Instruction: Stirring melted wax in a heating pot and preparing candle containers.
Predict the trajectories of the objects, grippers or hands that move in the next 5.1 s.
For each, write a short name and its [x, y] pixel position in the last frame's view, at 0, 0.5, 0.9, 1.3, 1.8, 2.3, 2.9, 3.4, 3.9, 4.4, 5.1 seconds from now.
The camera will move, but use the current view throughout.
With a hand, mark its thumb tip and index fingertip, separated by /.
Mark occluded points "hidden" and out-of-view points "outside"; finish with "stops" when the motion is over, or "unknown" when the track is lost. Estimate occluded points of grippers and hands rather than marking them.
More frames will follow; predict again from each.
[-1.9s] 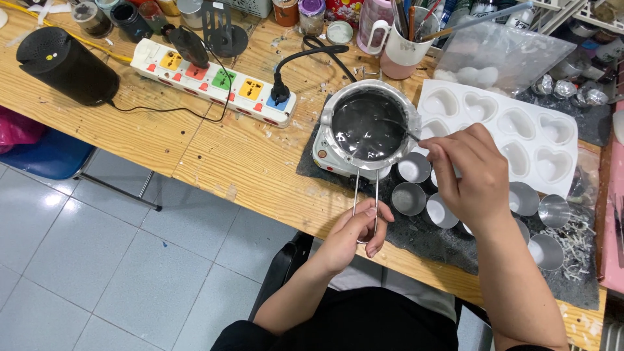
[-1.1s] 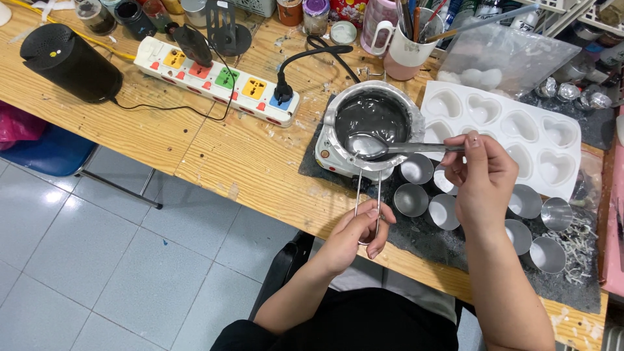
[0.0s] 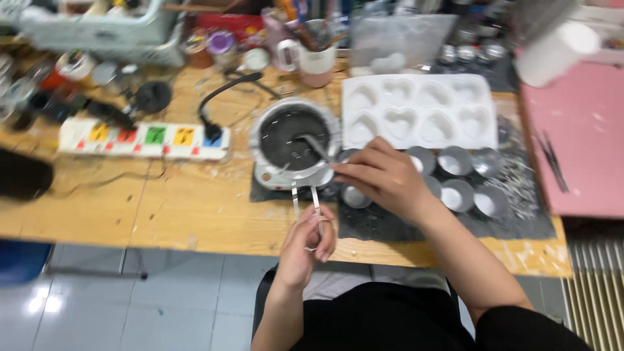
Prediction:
metal tweezers: [551, 161] [551, 161] [556, 141] [465, 137] [315, 158] [312, 152] [583, 153] [577, 188] [597, 182] [534, 164] [534, 164]
small white wick scrap: [287, 166] [287, 166] [287, 166] [287, 166] [287, 166] [281, 171] [522, 132] hidden hidden hidden hidden
left hand: [313, 215]/[332, 219] [314, 212]/[331, 217] [321, 214]/[338, 219] [315, 219]/[331, 223] [305, 223]/[323, 228] [308, 225]/[324, 230] [312, 223]/[328, 227] [318, 220]/[334, 224] stops
right hand: [341, 178]/[335, 161] [552, 152]/[581, 142] [550, 161]/[560, 162] [465, 141]/[469, 133] [322, 163]/[317, 152] [318, 154]/[322, 143] [573, 160]/[598, 162] [565, 188]/[585, 189] [588, 189]/[602, 192] [547, 178]/[557, 177] [339, 172]/[333, 159]

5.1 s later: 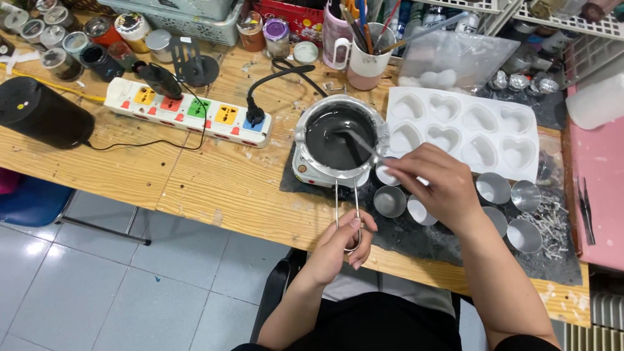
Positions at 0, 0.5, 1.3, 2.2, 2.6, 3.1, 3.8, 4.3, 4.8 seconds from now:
metal spoon: [364, 145] [348, 148] [376, 153] [383, 134] [376, 144] [381, 124] [374, 154] [386, 123] [379, 143]
right hand: [390, 177]/[387, 162] [373, 158]/[364, 149] [397, 150]/[389, 150] [396, 141]/[390, 136] [405, 139]/[393, 137] [415, 135]/[407, 133] [414, 144]/[400, 148] [433, 128]/[425, 128] [395, 161]/[390, 152]

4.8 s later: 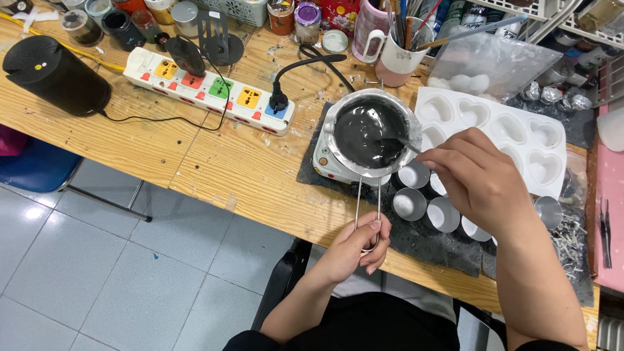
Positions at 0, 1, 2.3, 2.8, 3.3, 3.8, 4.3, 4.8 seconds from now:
metal spoon: [406, 143] [402, 121] [410, 119] [395, 140] [393, 143] [401, 120] [376, 98] [352, 104]
left hand: [377, 221]/[382, 237] [352, 183]/[354, 206] [353, 184]/[357, 207] [352, 183]/[357, 206] [354, 184]/[358, 207] [359, 183]/[369, 209] [359, 183]/[367, 209] [350, 183]/[354, 211]
right hand: [428, 164]/[425, 154] [428, 133]/[427, 126] [430, 136]/[439, 134] [407, 155]/[419, 154] [410, 144]/[422, 146] [411, 98]/[427, 104] [382, 51]/[396, 61] [351, 67]/[365, 69]

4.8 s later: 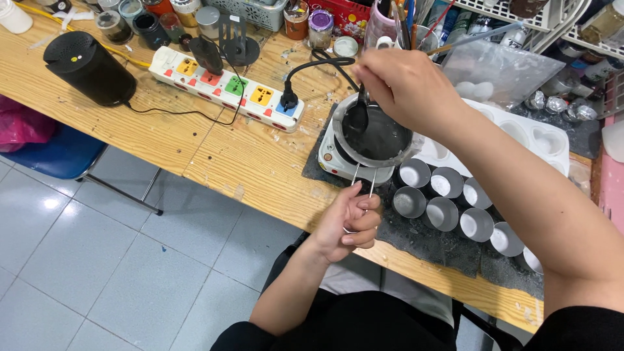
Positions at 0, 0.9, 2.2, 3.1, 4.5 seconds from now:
metal spoon: [360, 105] [397, 106] [357, 126] [358, 116] [401, 108]
left hand: [356, 183]/[359, 209] [305, 143]/[303, 141] [316, 133]/[312, 136] [318, 128]/[313, 132] [317, 135]/[315, 134]
right hand: [360, 70]/[373, 73] [394, 93]/[400, 93] [338, 113]/[345, 105] [351, 94]/[356, 91] [413, 95]/[407, 98]

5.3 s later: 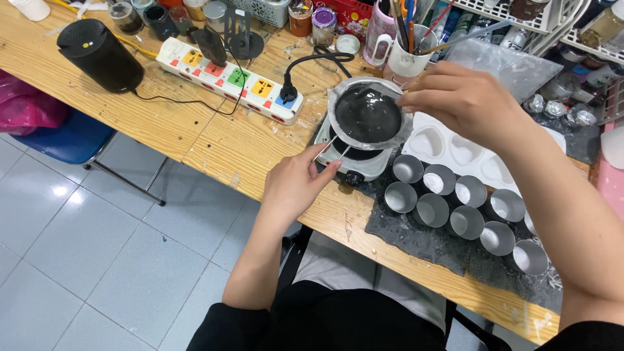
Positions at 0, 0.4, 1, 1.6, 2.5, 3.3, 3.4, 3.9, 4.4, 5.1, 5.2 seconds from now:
metal spoon: [388, 95] [398, 100] [390, 87] [395, 121] [400, 117] [405, 120] [399, 122] [396, 121] [382, 88] [398, 103] [394, 120]
right hand: [417, 107]/[405, 97] [423, 107]/[418, 100] [421, 89]/[415, 84] [420, 115]/[421, 115] [421, 116]/[427, 117] [417, 123]/[430, 125] [409, 130]/[423, 131] [420, 132]/[427, 130] [418, 94]/[410, 88] [424, 106]/[423, 99] [418, 116]/[422, 111]

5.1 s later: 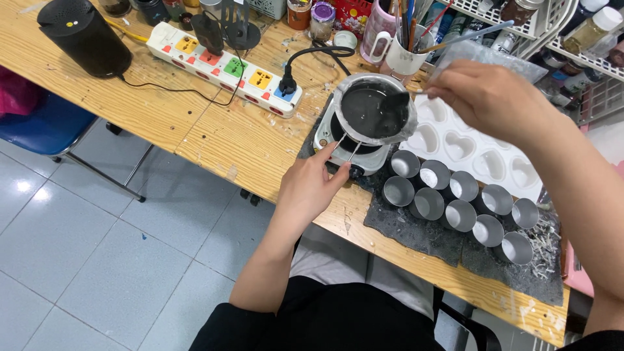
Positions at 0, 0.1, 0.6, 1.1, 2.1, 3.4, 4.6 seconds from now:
metal spoon: [407, 97] [403, 113] [396, 86] [370, 77] [381, 82] [401, 108] [389, 115]
left hand: [349, 167]/[336, 146] [349, 167]/[336, 146] [367, 174]/[346, 152] [368, 175]/[347, 152] [365, 177]/[346, 152] [363, 183]/[352, 164] [370, 194]/[376, 179]
right hand: [433, 100]/[432, 93] [427, 110]/[431, 105] [404, 46]/[419, 61] [375, 33]/[387, 45] [361, 35]/[372, 43] [414, 112]/[413, 106] [410, 132]/[409, 122]

